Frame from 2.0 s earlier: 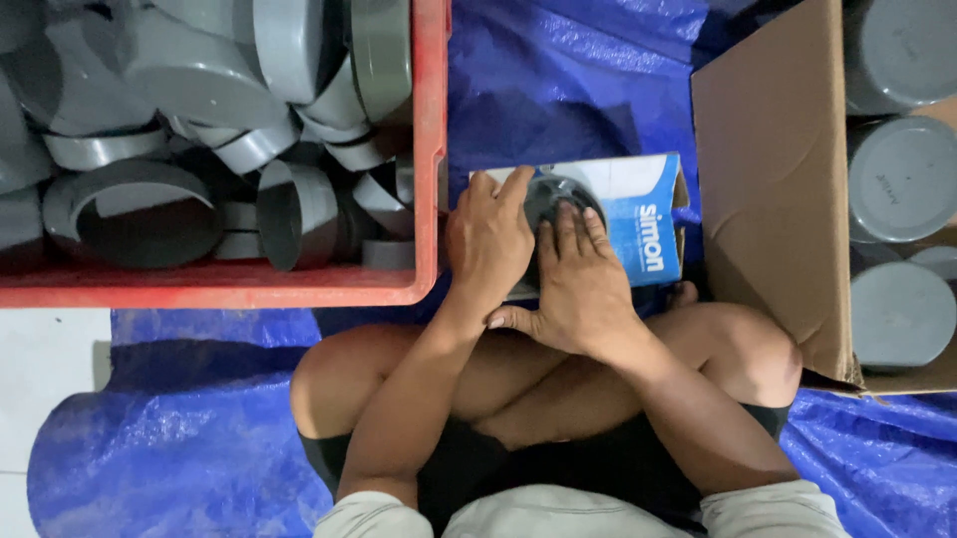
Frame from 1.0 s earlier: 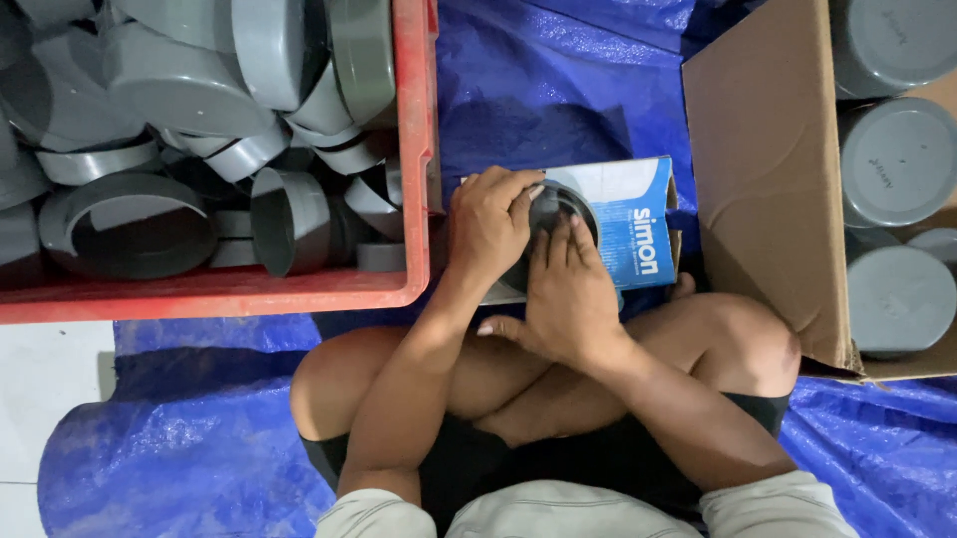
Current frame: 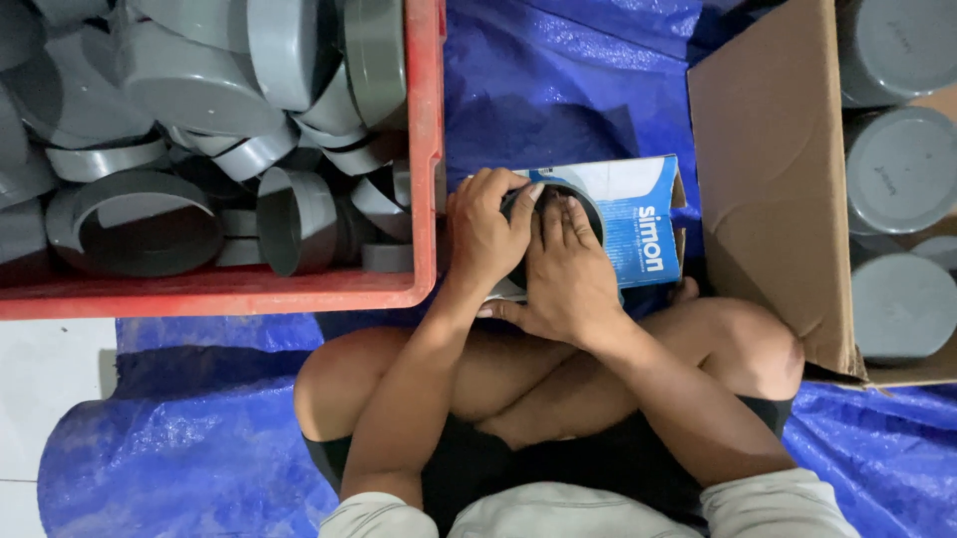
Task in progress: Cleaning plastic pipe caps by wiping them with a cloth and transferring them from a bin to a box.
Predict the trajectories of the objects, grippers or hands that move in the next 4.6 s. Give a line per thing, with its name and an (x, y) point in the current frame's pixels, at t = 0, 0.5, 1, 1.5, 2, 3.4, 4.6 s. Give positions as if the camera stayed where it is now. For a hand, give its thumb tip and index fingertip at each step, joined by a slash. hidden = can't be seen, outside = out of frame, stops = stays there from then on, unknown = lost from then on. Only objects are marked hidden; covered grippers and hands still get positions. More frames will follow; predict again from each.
grey plastic pipe cap: (550, 233) (554, 226) (543, 190) (569, 207) (571, 248) outside outside
dark teal cloth: (556, 200) (534, 285) (578, 243) (597, 275) stops
left hand: (540, 187)/(526, 186) (532, 184)/(523, 181) (520, 206)/(504, 197) (519, 247)/(520, 218) (549, 277)/(511, 201) outside (954, 330)/outside
right hand: (473, 318)/(534, 214) (535, 304)/(530, 274) (567, 261)/(585, 213) (638, 218)/(623, 173) (580, 275)/(614, 223) outside outside

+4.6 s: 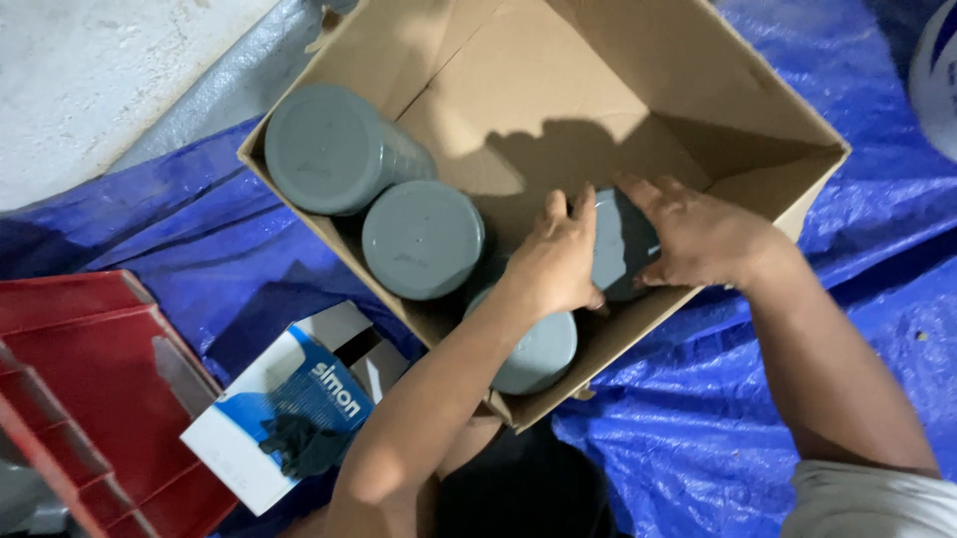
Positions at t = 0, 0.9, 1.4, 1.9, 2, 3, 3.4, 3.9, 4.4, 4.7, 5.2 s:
grey plastic pipe cap: (621, 244) (610, 240) (603, 243) (600, 257) stops
grey plastic pipe cap: (111, 528) (111, 528) (111, 528) (111, 528) (111, 528) (118, 514) (159, 488) (147, 491) (126, 496) (97, 504) (119, 495)
left hand: (598, 303)/(584, 188) (590, 256)/(577, 199) (570, 292)/(566, 263) (387, 422)/(377, 391) (337, 460)/(329, 432) outside outside outside outside outside outside
right hand: (637, 281)/(624, 173) (614, 268)/(618, 197) (603, 284)/(585, 193) (425, 384)/(406, 367) (382, 425)/(359, 408) outside outside outside outside/(4, 537) outside outside/(4, 532)

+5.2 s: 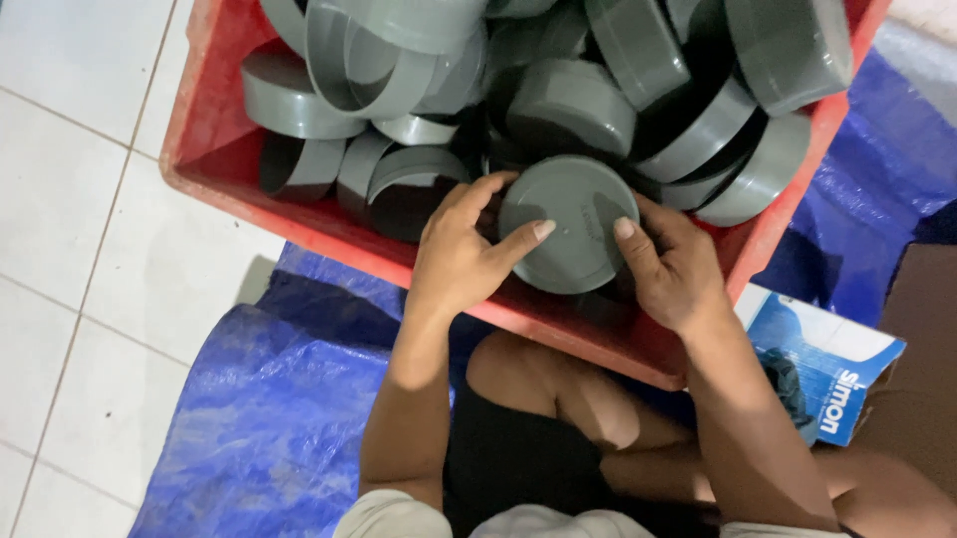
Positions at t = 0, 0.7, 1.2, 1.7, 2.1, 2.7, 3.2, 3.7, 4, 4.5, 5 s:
grey plastic pipe cap: (568, 224) (563, 231) (593, 267) (803, 373) (840, 379) (794, 342) (795, 353) (785, 356) (789, 367) (802, 371) (804, 372)
dark teal cloth: (787, 389) (787, 389) (787, 389) (787, 389) (787, 389) (809, 416) (866, 371) (823, 362) (820, 385) (839, 377) (851, 363)
left hand: (549, 227)/(516, 174) (547, 215)/(513, 185) (567, 268)/(548, 209) (814, 501)/(833, 306) (822, 457)/(893, 330) (776, 404)/(798, 295) (777, 413)/(807, 308) (780, 417)/(800, 313) (770, 436)/(803, 329) (783, 436)/(808, 324) (777, 428)/(812, 326)
right hand: (605, 220)/(609, 187) (623, 220)/(615, 190) (665, 257)/(646, 218) (882, 386)/(860, 339) (908, 407)/(906, 369) (808, 433)/(826, 410) (850, 364)/(910, 359) (840, 353)/(849, 340) (787, 376)/(794, 366) (843, 351)/(840, 343) (838, 360)/(836, 346)

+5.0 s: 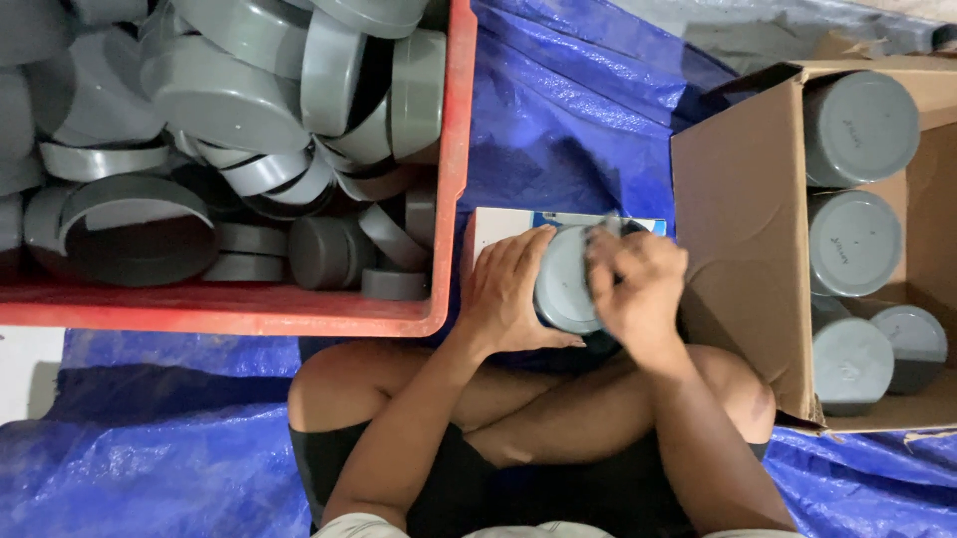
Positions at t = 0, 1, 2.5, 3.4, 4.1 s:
dark teal cloth: (604, 254) (608, 270) (603, 313) (600, 319) (623, 302)
right hand: (595, 256)/(588, 243) (599, 270)/(599, 272) (579, 312)/(585, 307) (590, 317)/(589, 313) (618, 313)/(620, 309)

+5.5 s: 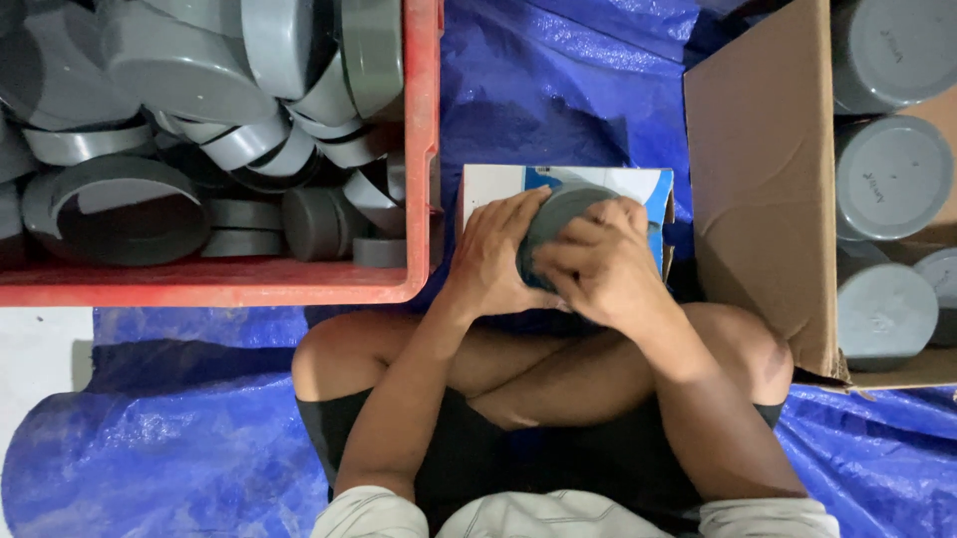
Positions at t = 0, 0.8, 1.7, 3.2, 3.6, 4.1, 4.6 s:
grey plastic pipe cap: (571, 236) (582, 239) (571, 243) (573, 239) (580, 233) (559, 217) (552, 208)
dark teal cloth: (565, 284) (612, 271) (590, 209) (596, 231) (609, 231) (594, 221) (590, 254)
left hand: (559, 309)/(549, 193) (575, 313)/(549, 194) (571, 309)/(561, 190) (586, 306)/(579, 236) (595, 295)/(570, 240) (587, 275)/(557, 232) (571, 263)/(554, 214)
right hand: (540, 264)/(546, 268) (630, 215)/(635, 214) (584, 217)/(582, 205) (603, 240)/(588, 210) (617, 230)/(616, 209) (594, 219)/(593, 197) (587, 253)/(579, 231)

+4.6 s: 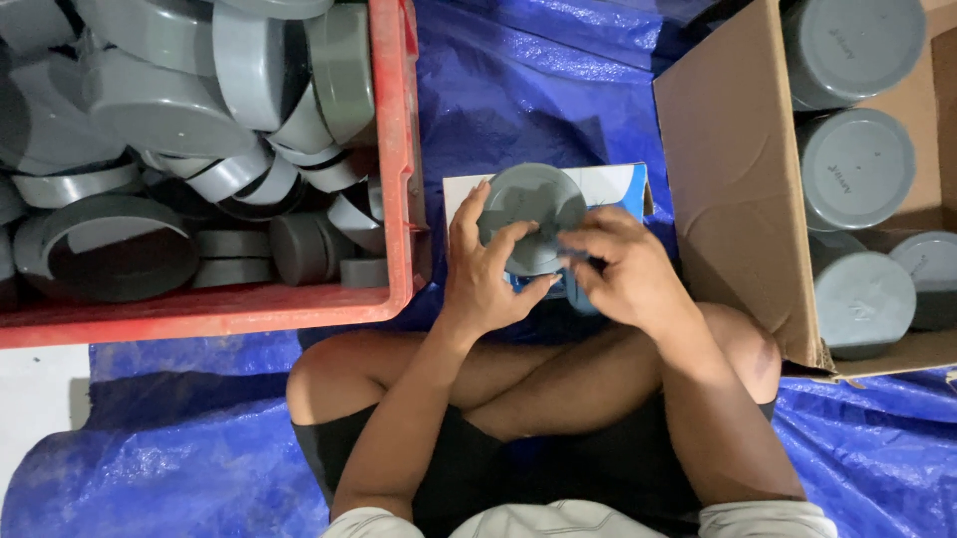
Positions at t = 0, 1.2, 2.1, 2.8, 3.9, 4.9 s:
dark teal cloth: (571, 262) (571, 268) (579, 263) (590, 257) (575, 289) (595, 258)
left hand: (553, 272)/(532, 225) (554, 283)/(536, 232) (558, 284)/(550, 232) (561, 284)/(541, 235) stops
right hand: (568, 261)/(559, 240) (567, 258)/(562, 244) (574, 251)/(571, 238) (592, 242)/(592, 230) (568, 287)/(565, 274) (595, 226)/(597, 214)

